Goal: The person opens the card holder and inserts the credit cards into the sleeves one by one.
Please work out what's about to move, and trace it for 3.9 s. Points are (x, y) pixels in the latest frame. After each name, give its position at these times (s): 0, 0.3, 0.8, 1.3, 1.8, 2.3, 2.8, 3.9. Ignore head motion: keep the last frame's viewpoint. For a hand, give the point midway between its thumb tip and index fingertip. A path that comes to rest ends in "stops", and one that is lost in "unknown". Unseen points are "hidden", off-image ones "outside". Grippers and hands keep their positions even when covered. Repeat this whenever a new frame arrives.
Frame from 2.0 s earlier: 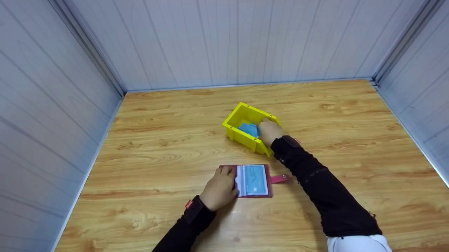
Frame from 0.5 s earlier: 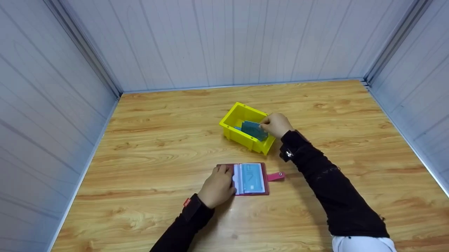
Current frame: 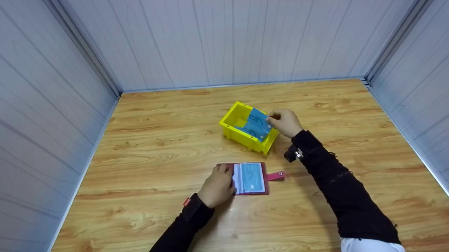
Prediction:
blue VIP card: (259, 121) (265, 122) (261, 149) (265, 159) (271, 162) stops
left hand: (230, 176) (230, 177) (230, 176) (230, 178) (230, 177) (250, 174) stops
right hand: (265, 118) (269, 121) (267, 147) (270, 158) (275, 162) stops

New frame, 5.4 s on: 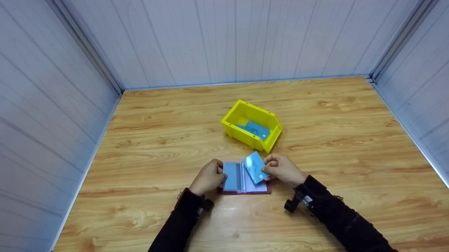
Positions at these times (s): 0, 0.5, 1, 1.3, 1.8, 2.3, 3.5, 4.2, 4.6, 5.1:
blue VIP card: (256, 167) (253, 172) (251, 174) (247, 176) (242, 176) (237, 176) stops
left hand: (223, 170) (222, 169) (222, 169) (222, 169) (223, 169) (223, 169) (225, 169) (229, 170) (237, 177) (237, 178)
right hand: (260, 166) (257, 169) (254, 171) (251, 172) (248, 173) (244, 173) (243, 175) (252, 170) (263, 151) (264, 126)

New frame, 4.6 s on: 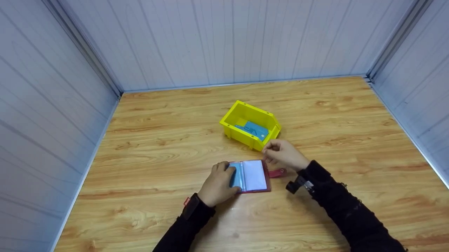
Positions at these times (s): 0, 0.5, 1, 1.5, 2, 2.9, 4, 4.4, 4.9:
blue VIP card: (257, 130) (257, 130) (254, 129) (252, 128) (251, 127) (252, 128) (261, 123) (255, 153) (251, 166)
right hand: (261, 151) (262, 126) (255, 126) (255, 132) (254, 131) (255, 129) (266, 121) (260, 149) (256, 163)

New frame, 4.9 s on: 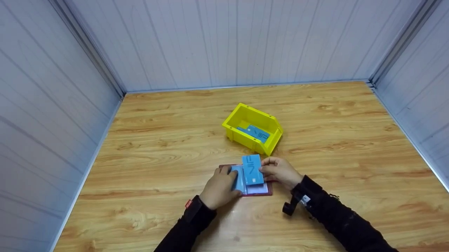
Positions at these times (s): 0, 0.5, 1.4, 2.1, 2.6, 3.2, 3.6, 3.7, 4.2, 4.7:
blue VIP card: (253, 169) (252, 170) (251, 171) (241, 169) (239, 173) stops
left hand: (237, 180) (239, 177) (243, 163) (233, 160) (230, 165) stops
right hand: (257, 166) (257, 168) (257, 169) (262, 171) (264, 176) stops

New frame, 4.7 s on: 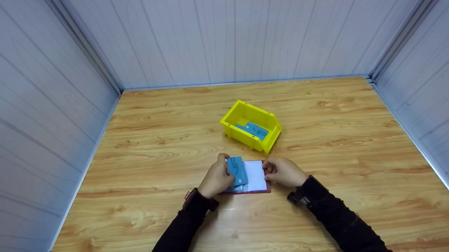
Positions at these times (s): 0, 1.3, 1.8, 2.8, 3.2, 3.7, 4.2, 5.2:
blue VIP card: (237, 172) (247, 176) (251, 176) (253, 176) stops
left hand: (228, 165) (238, 170) (243, 172) (247, 171) (249, 171) (242, 171) (236, 177) (236, 177)
right hand: (262, 173) (262, 173) (262, 173) (262, 173) (263, 173) (263, 173) (262, 168) (258, 122)

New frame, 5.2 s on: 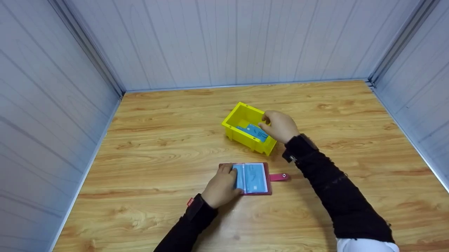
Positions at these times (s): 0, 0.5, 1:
right hand: (259, 124) (248, 127) (247, 130)

